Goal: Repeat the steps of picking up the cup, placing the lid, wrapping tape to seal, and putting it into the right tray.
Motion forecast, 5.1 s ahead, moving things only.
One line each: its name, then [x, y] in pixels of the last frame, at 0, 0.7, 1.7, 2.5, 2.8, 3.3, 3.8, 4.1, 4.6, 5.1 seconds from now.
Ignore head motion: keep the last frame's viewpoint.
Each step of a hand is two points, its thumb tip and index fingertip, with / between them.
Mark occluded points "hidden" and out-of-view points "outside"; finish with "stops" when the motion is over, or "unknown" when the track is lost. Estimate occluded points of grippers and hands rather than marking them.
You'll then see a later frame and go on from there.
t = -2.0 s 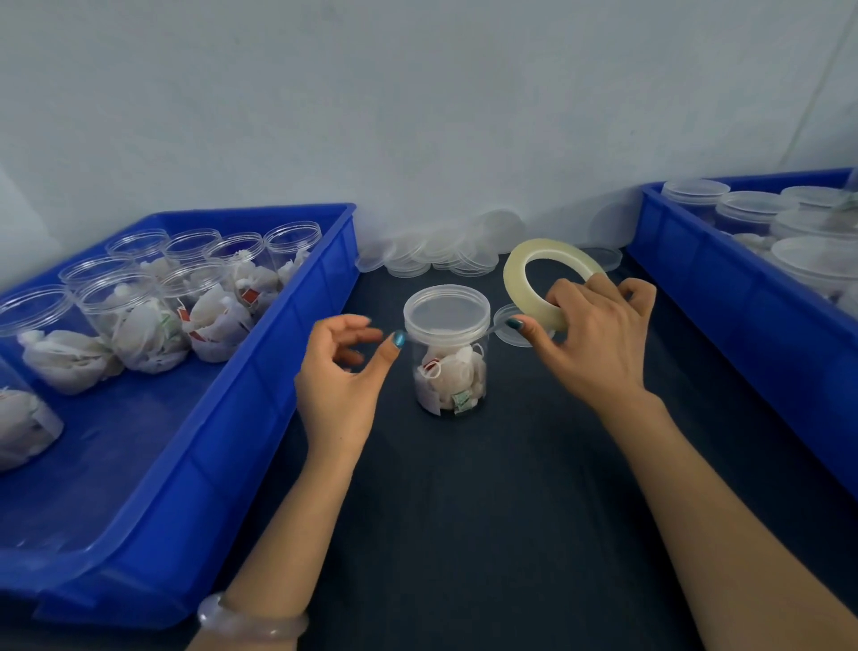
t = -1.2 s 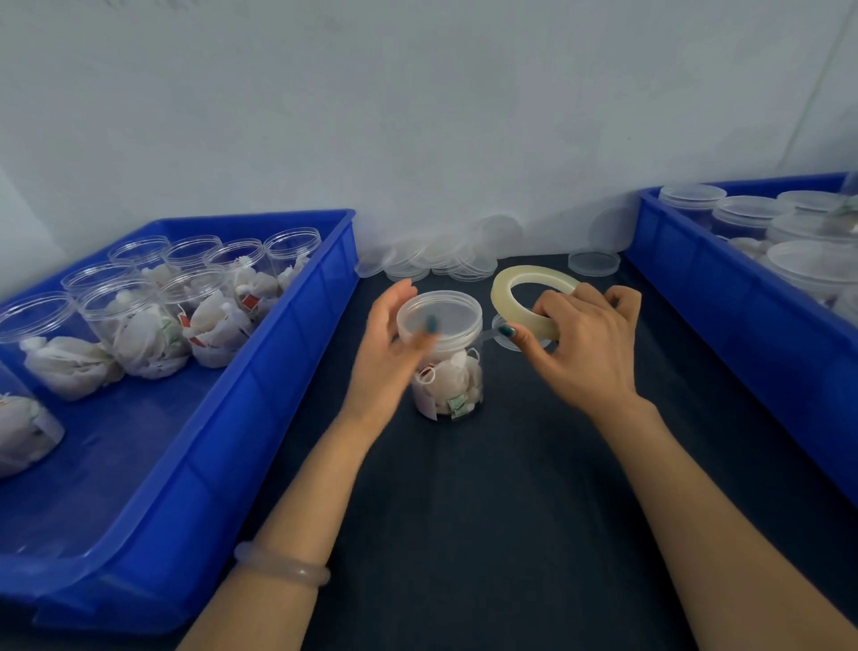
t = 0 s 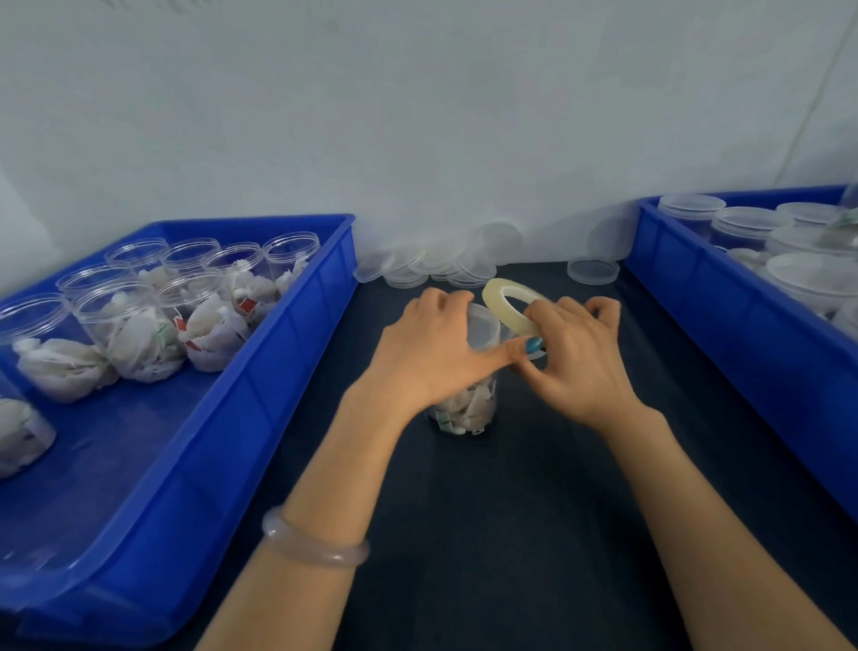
clear lidded jar of tea bags: [463, 387] [466, 384] [460, 376] [462, 385] [465, 394] [464, 386] [531, 290] [508, 344] [767, 156] outside
roll of clear tape: [519, 309] [544, 299] [533, 297] [532, 288] [547, 276] [530, 371] [536, 378] stops
left hand: [538, 349]/[472, 299] [488, 371]/[497, 290] [475, 366]/[477, 288] [516, 355]/[494, 304] [511, 351]/[512, 331] [473, 292]/[481, 305] [452, 366]/[466, 372] [456, 367]/[467, 371] [457, 374]/[469, 374] [457, 376]/[469, 375]
right hand: [509, 340]/[536, 341] [506, 327]/[557, 339] [517, 329]/[525, 328] [563, 292]/[553, 307] [539, 296]/[552, 316] [483, 432]/[489, 356] [514, 317]/[530, 273] [496, 364]/[503, 332] [698, 182]/[821, 131] [820, 217]/outside

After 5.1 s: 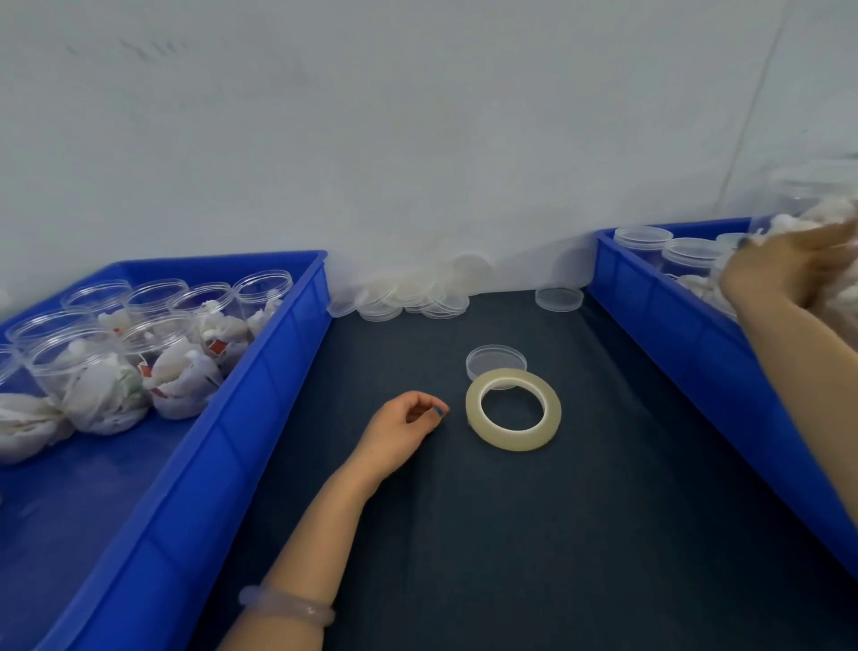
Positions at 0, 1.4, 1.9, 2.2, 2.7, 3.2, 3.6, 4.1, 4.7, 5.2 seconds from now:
clear lidded jar of tea bags: [808, 221] hidden hidden hidden hidden hidden hidden hidden [777, 251] [777, 251]
clear jar of tea bags: [174, 368] [170, 374] [160, 328] [270, 318] [391, 403] [411, 398] [421, 401] [423, 409] [428, 403] [432, 388]
clear round plastic lid: [496, 364] [496, 364] [496, 364] [496, 364] [496, 364] [493, 363] [485, 329] [412, 352] [423, 359] [409, 356]
left hand: [436, 410]/[448, 408] [167, 378]/[162, 329] [151, 312]/[157, 303] [288, 305]/[293, 286] [424, 376]/[373, 322] [441, 380]/[396, 330] [453, 386]/[403, 324] [459, 383]/[392, 316] [462, 382]/[410, 343] [435, 353]/[416, 336]
right hand: [753, 249]/[831, 225] [178, 383]/[178, 340] [160, 409]/[205, 304] [244, 387]/[320, 285] [391, 429]/[395, 365] [520, 355]/[523, 357] [505, 307]/[514, 297] [453, 362]/[433, 346] [408, 445]/[433, 361] [409, 432]/[448, 340]

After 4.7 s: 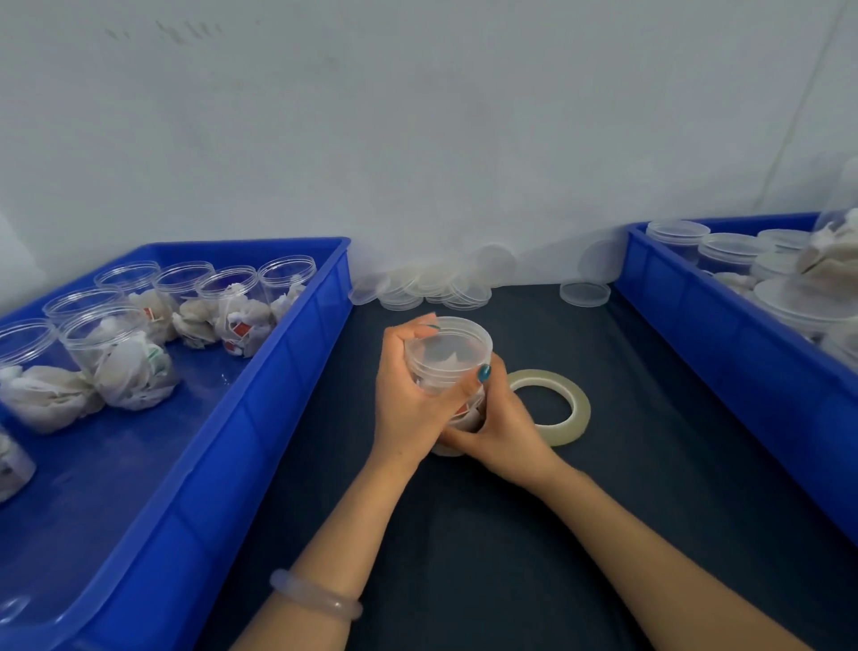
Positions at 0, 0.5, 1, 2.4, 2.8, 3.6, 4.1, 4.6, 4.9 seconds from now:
roll of clear tape: [546, 407] [546, 407] [546, 407] [546, 407] [546, 407] [543, 408] [575, 379] [546, 357] [536, 372]
clear jar of tea bags: [450, 392] [456, 377] [462, 373] [468, 416] [449, 425] [457, 399] [461, 393] stops
clear round plastic lid: [448, 348] [434, 343] [440, 342] [432, 348] [425, 363] [457, 355] [457, 346] stops
left hand: [487, 372]/[435, 331] [461, 341]/[441, 324] [450, 336]/[442, 302] [438, 368]/[442, 329] [448, 356]/[452, 331] [492, 365]/[475, 343] [458, 348]/[458, 317] [478, 350]/[477, 326] [477, 348]/[467, 344]
right hand: [429, 434]/[456, 350] [431, 421]/[474, 329] [444, 416]/[479, 323] [477, 401]/[425, 394] [434, 434]/[435, 385] [553, 453]/[543, 417] [576, 324]/[575, 367] [542, 353]/[545, 371] [521, 376]/[535, 385]

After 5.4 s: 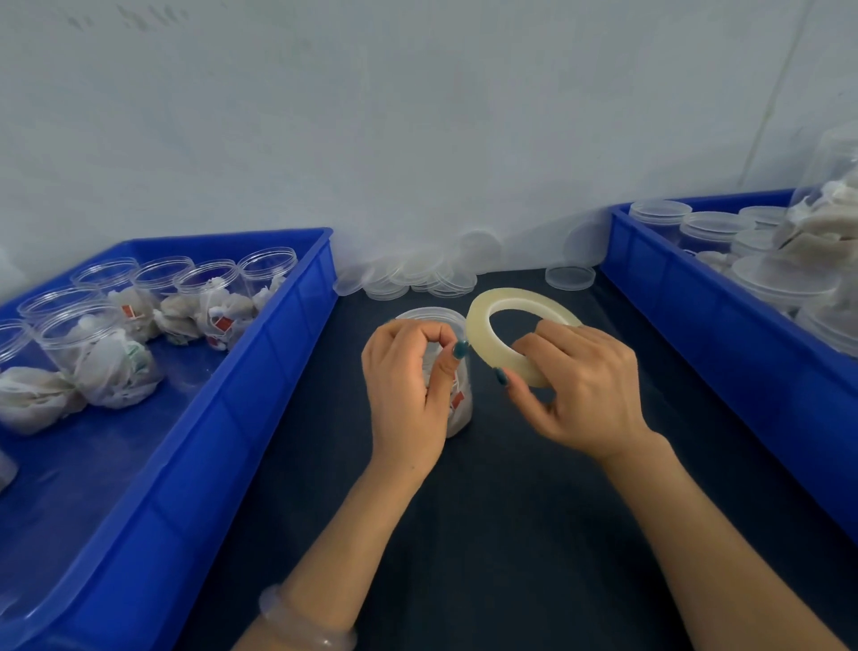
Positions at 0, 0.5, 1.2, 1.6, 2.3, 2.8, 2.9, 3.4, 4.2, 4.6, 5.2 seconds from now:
roll of clear tape: [524, 336] [518, 342] [541, 325] [532, 318] [530, 318] [532, 319] [531, 323] [525, 336] [536, 316] [530, 352] [542, 316]
clear jar of tea bags: [440, 376] [440, 376] [440, 376] [440, 376] [433, 377] [438, 376] [440, 376] [447, 380] [456, 390] [454, 391] [442, 392]
clear round plastic lid: [432, 328] [432, 328] [432, 328] [432, 328] [428, 337] [437, 332] [435, 332] [455, 334] [458, 346] [461, 342] [437, 349]
left hand: [457, 337]/[454, 337] [455, 341]/[449, 330] [400, 373]/[392, 378] [381, 374]/[381, 375] [438, 364]/[407, 310] [417, 316]/[416, 301] [474, 336]/[426, 289] [505, 357]/[461, 303] [481, 381]/[478, 283] [492, 363]/[451, 306] [436, 387]/[455, 299]
right hand: [505, 352]/[523, 358] [500, 365]/[523, 372] [500, 346]/[559, 357] [483, 343]/[542, 352] [488, 333]/[532, 351] [491, 335]/[533, 356] [492, 339]/[534, 361] [522, 347]/[540, 367] [507, 342]/[536, 352] [508, 346]/[545, 373] [498, 345]/[549, 351]

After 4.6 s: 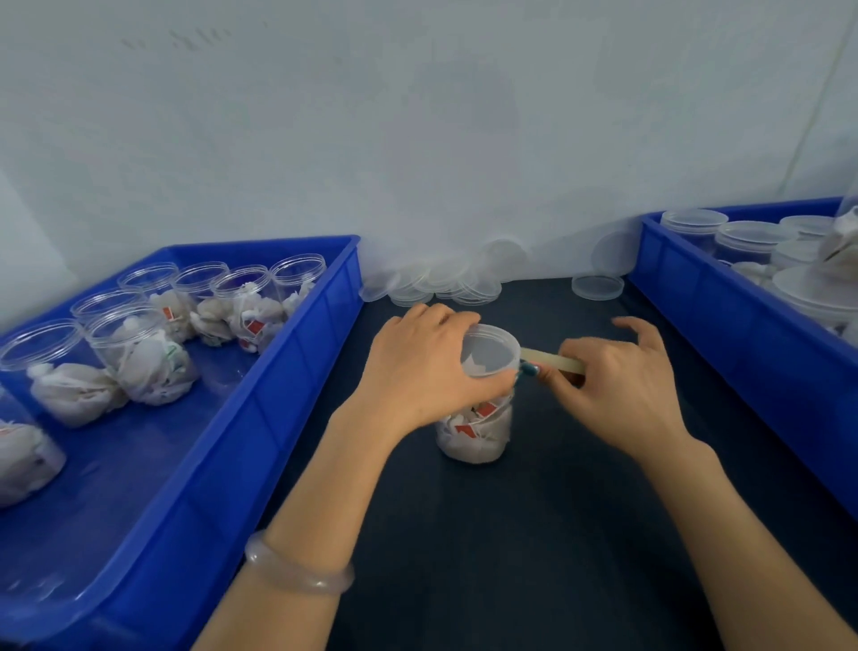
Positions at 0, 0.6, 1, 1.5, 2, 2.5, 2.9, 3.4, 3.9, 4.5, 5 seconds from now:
roll of clear tape: [556, 362] [570, 326] [555, 334] [549, 321] [544, 337] [558, 319] [571, 317] [557, 383] [546, 383] stops
clear jar of tea bags: [477, 400] [467, 400] [472, 406] [468, 404] [474, 409] [473, 404] [495, 423] [494, 411] [490, 393] [739, 204] [750, 213]
clear round plastic lid: [485, 350] [463, 357] [479, 359] [472, 359] [486, 356] [490, 349] [508, 366] [502, 362] [494, 348] [770, 153] [778, 162]
left hand: [517, 373]/[476, 314] [460, 395]/[480, 307] [506, 402]/[507, 315] [488, 394]/[493, 301] [519, 379]/[490, 305] [518, 370]/[495, 313] [541, 386]/[532, 347] [528, 347]/[525, 333] [419, 329]/[463, 331] [438, 349]/[471, 359] [440, 352]/[472, 361]
right hand: [534, 356]/[571, 384] [523, 355]/[576, 362] [512, 365]/[557, 373] [528, 362]/[543, 363] [542, 349]/[548, 374] [543, 334]/[547, 356] [555, 341]/[552, 350] [531, 415]/[509, 386] [481, 429]/[487, 371] [693, 204]/[788, 186] [707, 214]/[815, 202]

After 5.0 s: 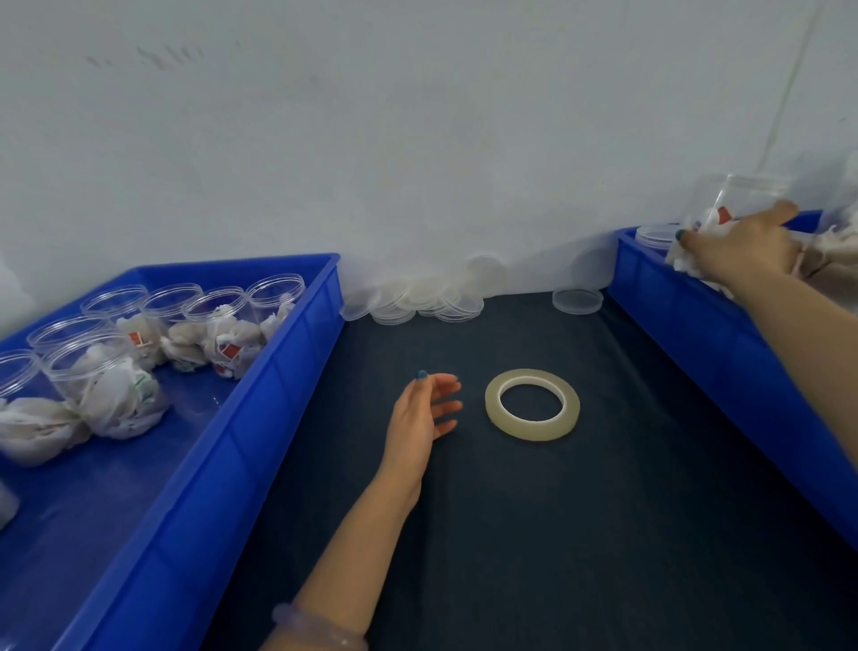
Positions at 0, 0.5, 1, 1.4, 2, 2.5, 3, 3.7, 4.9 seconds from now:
clear jar of tea bags: [724, 234] [742, 233] [730, 252] [723, 265] [724, 267] [720, 273] stops
clear round plastic lid: [748, 185] [766, 186] [732, 212] [723, 241] [718, 251] [720, 263] stops
clear jar of tea bags: [277, 305] [277, 305] [277, 305] [277, 305] [277, 305] [277, 305] [264, 304] [272, 280] [426, 370]
left hand: [425, 374]/[458, 382] [422, 372]/[455, 379] [423, 372]/[456, 379] [440, 388]/[458, 386] [450, 404]/[463, 397] [476, 442]/[487, 433] [312, 302]/[306, 276] [264, 261]/[256, 249] [456, 365]/[408, 331]
right hand: [680, 231]/[779, 219] [700, 237]/[812, 202] [688, 269]/[804, 215] [679, 260]/[754, 274] [687, 262]/[751, 241] [699, 266]/[728, 263] [353, 322]/[347, 308] [297, 337]/[314, 299] [457, 344]/[471, 299]

